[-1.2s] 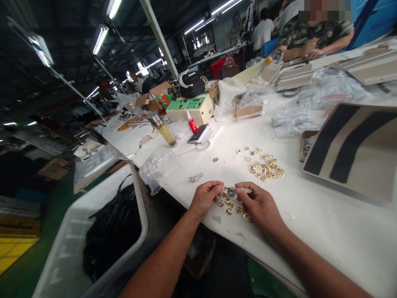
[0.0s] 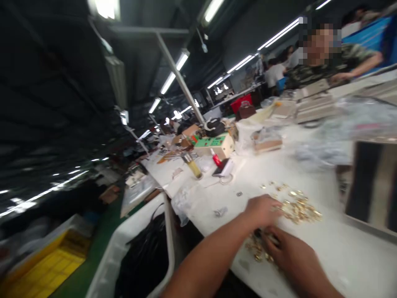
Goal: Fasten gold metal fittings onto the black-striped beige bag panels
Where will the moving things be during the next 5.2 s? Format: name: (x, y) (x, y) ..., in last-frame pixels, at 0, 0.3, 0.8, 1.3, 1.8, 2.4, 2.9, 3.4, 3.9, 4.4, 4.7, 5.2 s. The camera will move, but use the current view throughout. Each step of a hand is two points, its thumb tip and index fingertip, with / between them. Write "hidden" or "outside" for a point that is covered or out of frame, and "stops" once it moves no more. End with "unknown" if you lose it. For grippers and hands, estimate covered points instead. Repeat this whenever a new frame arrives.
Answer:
small pale-handled pointed tool: (270, 238) (271, 239) (271, 240) (271, 241) (269, 232) (268, 232) (263, 225) (265, 227) (269, 228) (271, 231) (267, 230) (266, 230)
gold metal fitting: hidden hidden hidden hidden (238, 220) (243, 224) (245, 227) (246, 228) (247, 229) (245, 229) hidden hidden
left hand: (282, 215)/(282, 209) (282, 213)/(281, 208) (282, 214)/(280, 209) (267, 207)/(265, 204) (239, 215)/(238, 213) (244, 221)/(241, 216) (246, 229)/(243, 222) (248, 231)/(244, 220) (248, 230)/(244, 222) (246, 233)/(244, 225) (247, 211)/(248, 208) (277, 201)/(277, 201)

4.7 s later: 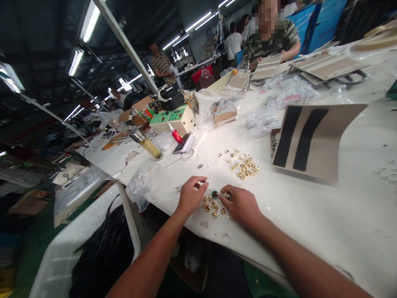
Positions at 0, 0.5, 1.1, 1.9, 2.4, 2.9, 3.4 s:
gold metal fitting: hidden hidden (205, 170) (207, 194) (210, 193) (210, 193) (205, 195)
left hand: (208, 183)/(208, 180) (233, 169)/(232, 169) (207, 171)/(208, 171) (207, 196)/(207, 191) (211, 196)/(210, 190) (211, 196)/(210, 190) (205, 196)/(206, 191)

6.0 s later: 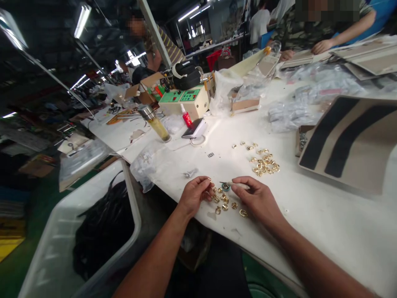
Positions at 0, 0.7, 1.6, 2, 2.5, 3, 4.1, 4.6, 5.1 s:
gold metal fitting: hidden hidden hidden hidden hidden (230, 144) (216, 185) (216, 186) (218, 188)
left hand: (211, 181)/(210, 181) (215, 182)/(214, 184) (212, 183)/(210, 186) (210, 184)/(209, 180) (234, 148)/(234, 145) (230, 145)/(232, 146) (214, 186)/(215, 186) stops

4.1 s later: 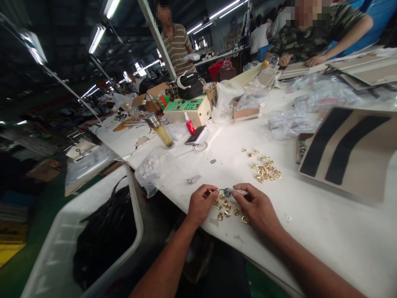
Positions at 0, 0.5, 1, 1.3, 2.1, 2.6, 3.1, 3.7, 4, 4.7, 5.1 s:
gold metal fitting: hidden hidden hidden hidden hidden hidden (222, 156) (217, 190) (219, 191) stops
left hand: (217, 192)/(217, 191) (217, 193)/(219, 192) (218, 193)/(220, 193) (212, 189)/(213, 189) (233, 163)/(234, 159) (243, 146)/(244, 149) (221, 153)/(223, 154) (215, 191)/(216, 189) (218, 193)/(219, 190) stops
right hand: (233, 192)/(233, 191) (233, 193)/(232, 192) (236, 194)/(234, 193) (238, 190)/(239, 192) (238, 194)/(236, 192) (235, 194)/(233, 190) (237, 194)/(235, 193) (234, 191)/(235, 191) (234, 192)/(236, 191) (235, 191)/(238, 200) (239, 192)/(241, 193)

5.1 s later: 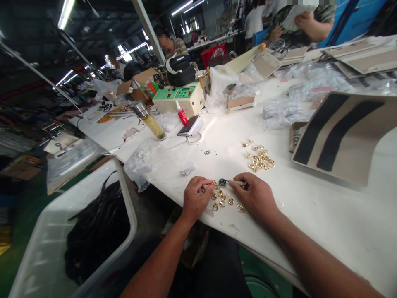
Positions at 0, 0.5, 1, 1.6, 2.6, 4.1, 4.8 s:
gold metal fitting: hidden hidden hidden (239, 146) (213, 181) (215, 183) hidden
left hand: (212, 185)/(214, 184) (210, 169)/(211, 170) (245, 144)/(246, 143) (239, 147)/(238, 149) (211, 182)/(214, 179) (212, 184)/(213, 183) (228, 152)/(231, 149)

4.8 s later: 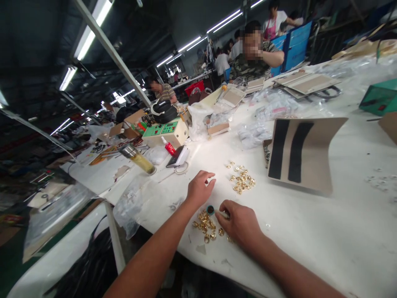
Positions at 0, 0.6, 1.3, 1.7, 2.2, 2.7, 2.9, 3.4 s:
gold metal fitting: hidden (227, 162) (197, 210) (200, 210) (200, 210) (201, 210) (201, 210) (203, 216)
left hand: (213, 180)/(215, 176) (226, 164)/(227, 167) (197, 207)/(197, 208) (200, 210)/(199, 209) (201, 211)/(200, 210) (200, 210)/(200, 209) (201, 210)/(200, 210) (203, 214)/(203, 214)

